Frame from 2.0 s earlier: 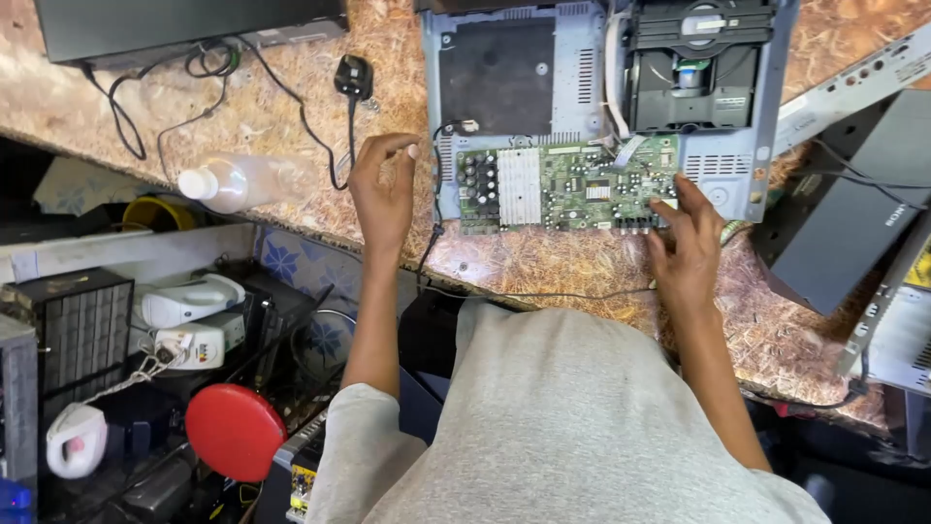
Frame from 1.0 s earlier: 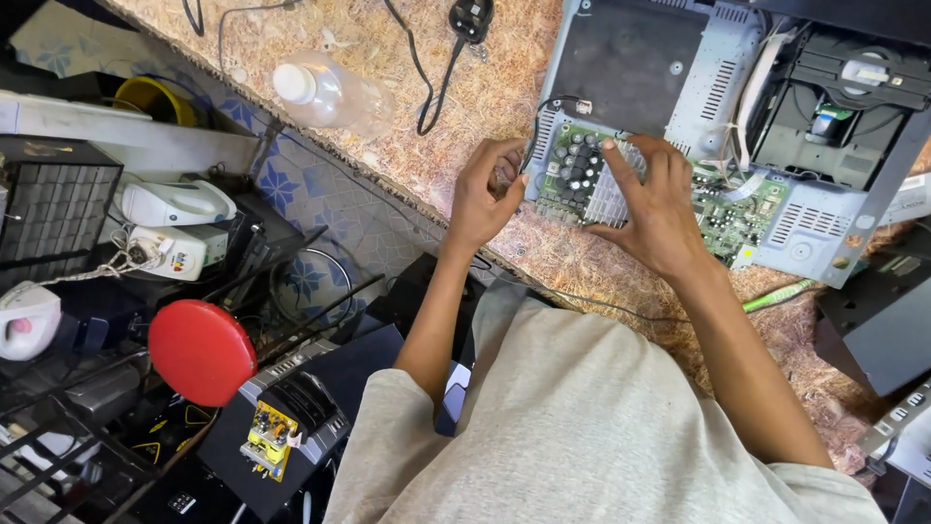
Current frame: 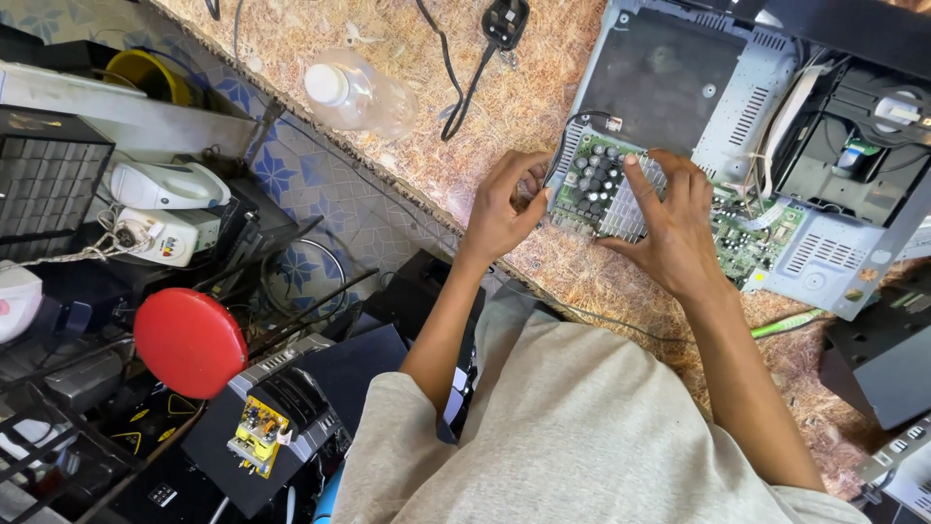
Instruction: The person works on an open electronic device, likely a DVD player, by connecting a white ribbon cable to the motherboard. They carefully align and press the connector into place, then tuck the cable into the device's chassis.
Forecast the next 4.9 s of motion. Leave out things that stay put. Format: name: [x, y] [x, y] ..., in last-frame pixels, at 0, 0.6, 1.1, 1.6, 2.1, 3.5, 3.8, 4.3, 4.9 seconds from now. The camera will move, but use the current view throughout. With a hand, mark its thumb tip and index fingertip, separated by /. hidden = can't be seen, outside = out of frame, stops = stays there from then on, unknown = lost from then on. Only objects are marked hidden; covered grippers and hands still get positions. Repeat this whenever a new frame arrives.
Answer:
short white ribbon cable: [765, 217] [765, 217] [765, 217] [765, 217] [765, 217] [765, 217] [764, 207] [763, 192] [727, 175]
left hand: [545, 190]/[550, 157] [546, 188]/[552, 155] [548, 189]/[554, 155] [546, 190]/[552, 157] [550, 190]/[556, 156] [784, 201]/[793, 183] [759, 186]/[784, 183] [802, 224]/[769, 202] [786, 195]/[760, 177]
right hand: [608, 239]/[623, 154] [613, 232]/[636, 146] [611, 234]/[631, 148] [607, 232]/[627, 146] [598, 235]/[632, 148] [812, 211]/[840, 165] [811, 212]/[839, 166] [816, 213]/[845, 171] [817, 218]/[847, 166]

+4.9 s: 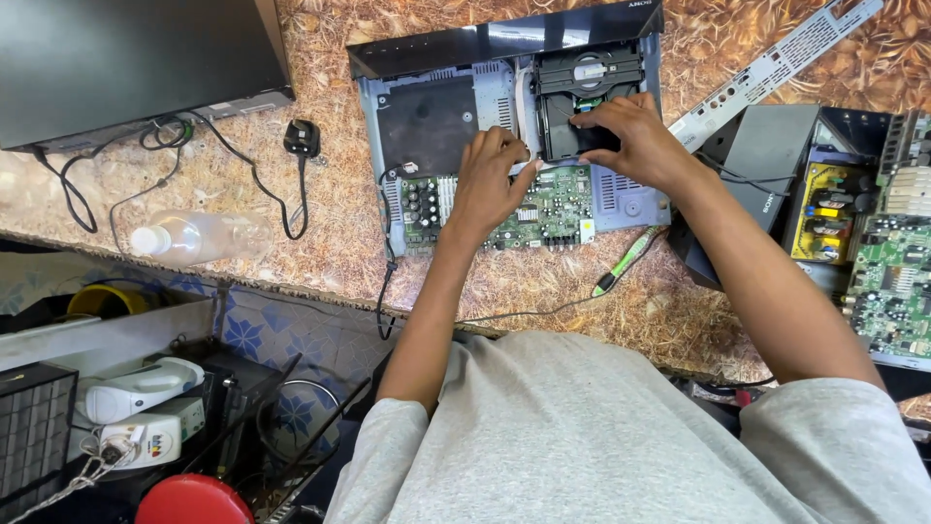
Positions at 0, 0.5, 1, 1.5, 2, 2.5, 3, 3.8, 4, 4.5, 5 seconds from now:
short white ribbon cable: [525, 167] [554, 174] stops
left hand: [539, 164]/[527, 160] [581, 254]/[583, 199] [579, 257]/[580, 202] [583, 251]/[575, 221] [585, 247]/[578, 223] [588, 251]/[576, 196] [572, 175]/[591, 146] [591, 169]/[592, 128] [585, 159]/[588, 138] stops
right hand: [580, 168]/[571, 124] [581, 173]/[567, 121] [582, 164]/[567, 106] [582, 165]/[570, 104] [580, 165]/[566, 107] [593, 165]/[567, 120] [583, 168]/[561, 135] [582, 240]/[605, 191] [568, 254]/[601, 192] [582, 244]/[604, 192] [591, 233]/[603, 193]

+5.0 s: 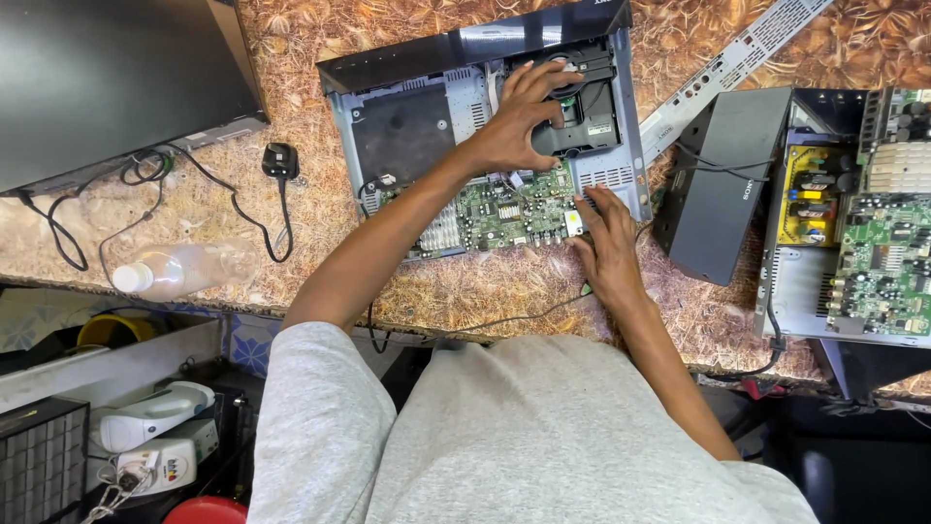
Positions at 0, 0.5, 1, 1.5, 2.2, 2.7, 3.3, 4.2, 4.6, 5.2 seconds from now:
left hand: [558, 162]/[560, 140] [556, 161]/[559, 137] [551, 174]/[563, 68] [552, 171]/[556, 69] [549, 169]/[547, 78] [551, 167]/[541, 88] [554, 155]/[539, 76] [553, 157]/[534, 80] stops
right hand: [568, 236]/[576, 196] [559, 240]/[572, 196] [560, 243]/[572, 199] [562, 239]/[572, 199] [568, 231]/[576, 192] [574, 231]/[577, 189] [571, 229]/[566, 189] [583, 219]/[562, 170] [570, 228]/[560, 166] [587, 218]/[567, 167]

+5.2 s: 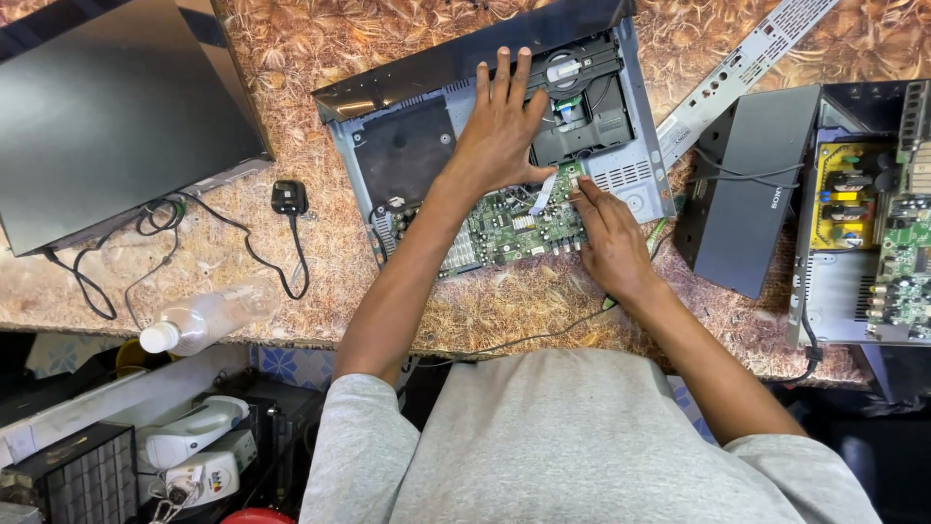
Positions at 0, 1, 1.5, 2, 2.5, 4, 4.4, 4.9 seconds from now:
left hand: [558, 176]/[534, 102] [556, 174]/[528, 107] [551, 176]/[531, 107] [556, 121]/[538, 81] [551, 119]/[534, 85] [521, 285]/[495, 202] [383, 278]/[374, 263] [394, 281]/[386, 272]
right hand: [599, 235]/[575, 187] [579, 255]/[569, 202] [574, 243]/[577, 191] [580, 229]/[575, 185] [571, 246]/[576, 196] [573, 250]/[566, 208] [571, 251]/[547, 213] [438, 303]/[392, 243]

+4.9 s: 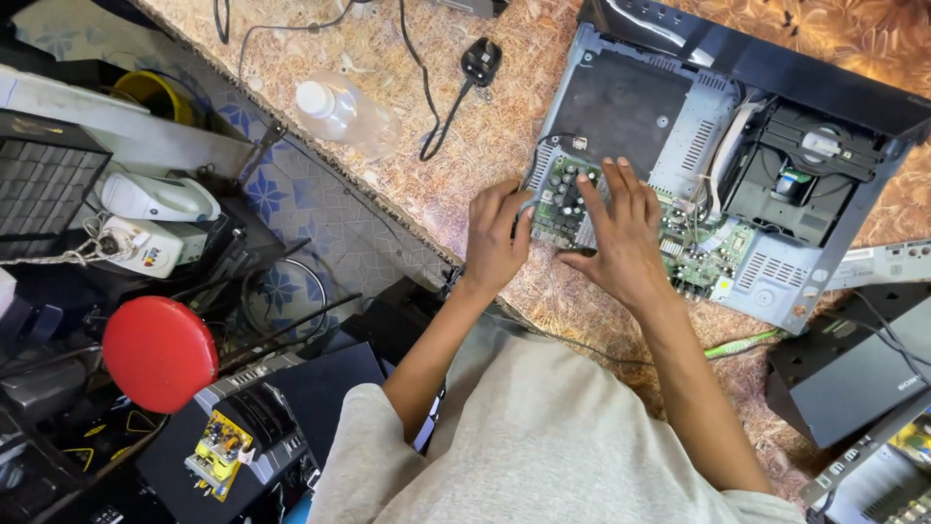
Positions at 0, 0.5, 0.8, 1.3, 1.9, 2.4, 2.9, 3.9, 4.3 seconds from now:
short white ribbon cable: [719, 236] [719, 236] [719, 236] [719, 236] [719, 236] [719, 236] [729, 232] [775, 227] [781, 230]
left hand: [532, 210]/[532, 196] [530, 208]/[533, 191] [530, 208]/[533, 189] [507, 209]/[517, 182] [523, 207]/[539, 194] [648, 226]/[669, 219] [683, 218]/[692, 204] [734, 240]/[734, 234] [733, 228]/[745, 212]
right hand: [558, 257]/[576, 176] [556, 244]/[569, 189] [558, 245]/[570, 192] [549, 269]/[571, 214] [664, 378]/[673, 364] [764, 311]/[730, 302] [716, 246]/[719, 249] [782, 236]/[774, 237] [785, 242]/[781, 242]

